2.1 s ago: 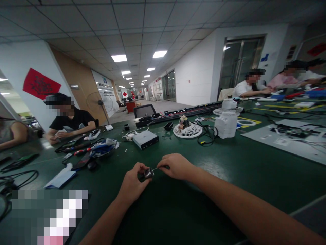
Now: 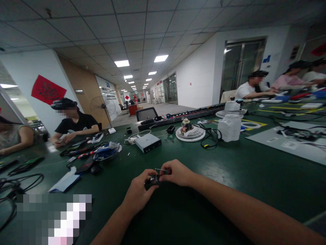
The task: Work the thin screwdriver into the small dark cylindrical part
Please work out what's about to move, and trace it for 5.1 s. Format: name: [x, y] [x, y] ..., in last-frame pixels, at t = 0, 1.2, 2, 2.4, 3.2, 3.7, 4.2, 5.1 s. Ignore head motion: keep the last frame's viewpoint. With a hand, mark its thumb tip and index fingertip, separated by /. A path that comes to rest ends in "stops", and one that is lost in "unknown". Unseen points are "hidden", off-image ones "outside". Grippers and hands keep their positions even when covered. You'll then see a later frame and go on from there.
thin screwdriver with dark handle: [163, 171] [163, 173] [163, 176] [165, 167] [170, 163] [165, 160] [163, 165] [162, 171]
small dark cylindrical part: [152, 180] [152, 178] [151, 179] [146, 176] [145, 175] [151, 177] [151, 175] [151, 182]
small round metal cap: [158, 178] hidden hidden [158, 172] [159, 172] [160, 172] [156, 171] hidden
left hand: [156, 186]/[158, 174] [152, 184]/[150, 185] [148, 185]/[150, 184] [143, 181]/[147, 179] [146, 175]/[146, 173] [153, 181]/[152, 175] [154, 180]/[151, 172] [156, 185]/[156, 179]
right hand: [159, 181]/[160, 177] [159, 174]/[159, 174] [164, 177]/[160, 178] [163, 168]/[165, 171] [169, 167]/[171, 167] [156, 168]/[158, 170] [157, 172]/[154, 169] [156, 176]/[159, 177]

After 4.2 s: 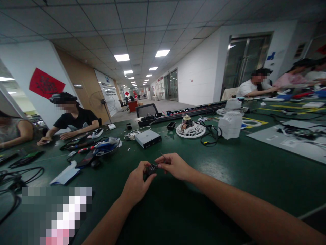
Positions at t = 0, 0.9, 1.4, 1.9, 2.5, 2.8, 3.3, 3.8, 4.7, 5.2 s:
thin screwdriver with dark handle: [163, 160] [162, 166] [162, 167] [161, 168] [163, 168] [164, 170] [161, 173] [162, 173] [162, 167] [161, 169]
small dark cylindrical part: [151, 170] [151, 176] [152, 177] [149, 173] [150, 175] [152, 175] [147, 174] [149, 175] [154, 176] [153, 175]
small round metal cap: [156, 166] hidden hidden hidden hidden [160, 177] hidden hidden hidden hidden
left hand: [154, 174]/[151, 167] [156, 180]/[156, 174] [156, 181]/[158, 173] [151, 177]/[150, 169] [150, 178]/[153, 171] [151, 179]/[155, 171] [148, 176]/[149, 167] [150, 178]/[153, 170] [157, 181]/[157, 170] [156, 180]/[154, 178]
right hand: [157, 167]/[154, 164] [156, 171]/[159, 172] [158, 175]/[159, 177] [163, 170]/[158, 169] [163, 170]/[159, 170] [165, 173]/[161, 173] [161, 183]/[161, 176] [161, 182]/[160, 176] [159, 174]/[161, 171] [158, 176]/[162, 176]

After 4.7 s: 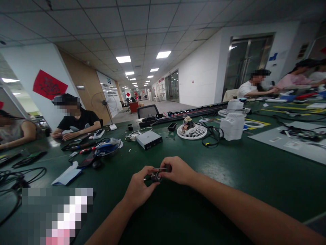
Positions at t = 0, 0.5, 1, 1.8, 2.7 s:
small dark cylindrical part: [154, 177] [154, 177] [148, 172] [150, 177] [145, 172]
left hand: [158, 183]/[158, 171] [157, 182]/[155, 179] [150, 175]/[147, 172] [151, 179]/[150, 177] [147, 175]/[146, 171]
right hand: [159, 176]/[161, 172] [158, 177]/[162, 178] [163, 170]/[161, 169] [165, 173]/[162, 174] [161, 176]/[160, 172]

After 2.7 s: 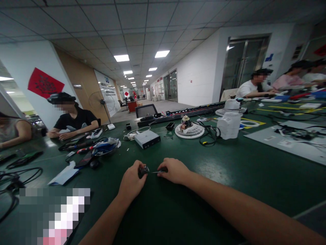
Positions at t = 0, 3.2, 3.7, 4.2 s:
thin screwdriver with dark handle: [159, 171] [162, 162] stops
small dark cylindrical part: [144, 171] [157, 168] stops
right hand: [159, 175]/[159, 170] [157, 165]/[159, 166] stops

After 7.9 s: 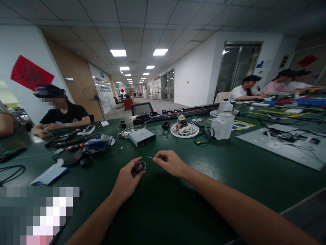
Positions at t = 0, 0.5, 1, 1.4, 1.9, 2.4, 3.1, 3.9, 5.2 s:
thin screwdriver with dark handle: [155, 159] [155, 166] [157, 169] [158, 156] [159, 158] [156, 161] stops
small dark cylindrical part: [141, 166] [142, 171] [143, 173] [141, 172] [141, 172] [143, 174] [145, 177] [140, 172] [143, 175]
left hand: [144, 171]/[143, 159] [146, 176]/[145, 169] [145, 178]/[147, 171] [143, 175]/[144, 168] [143, 176]/[144, 169] [147, 178]/[147, 170] [147, 181]/[150, 172] [143, 175]/[144, 168] [146, 178]/[148, 171]
right hand: [153, 161]/[152, 161] [157, 169]/[152, 168] [156, 171]/[152, 171] [160, 159]/[159, 162] [156, 165]/[158, 164] [151, 172]/[150, 171] [150, 176]/[151, 174] [157, 164]/[153, 161] [150, 172]/[151, 174]

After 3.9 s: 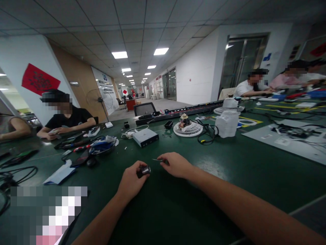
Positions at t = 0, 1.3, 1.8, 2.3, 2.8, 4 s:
thin screwdriver with dark handle: [160, 161] [159, 161] [161, 159] [157, 165] [159, 165] [161, 172]
left hand: [148, 174]/[148, 167] [151, 177]/[152, 170] [152, 179]/[152, 170] [152, 177]/[152, 171] [148, 173]/[149, 164] [149, 178]/[153, 169]
right hand: [161, 163]/[157, 160] [154, 171]/[155, 173] [154, 171]/[154, 169] [151, 172]/[154, 175] [161, 167]/[157, 167] [161, 172]/[162, 172]

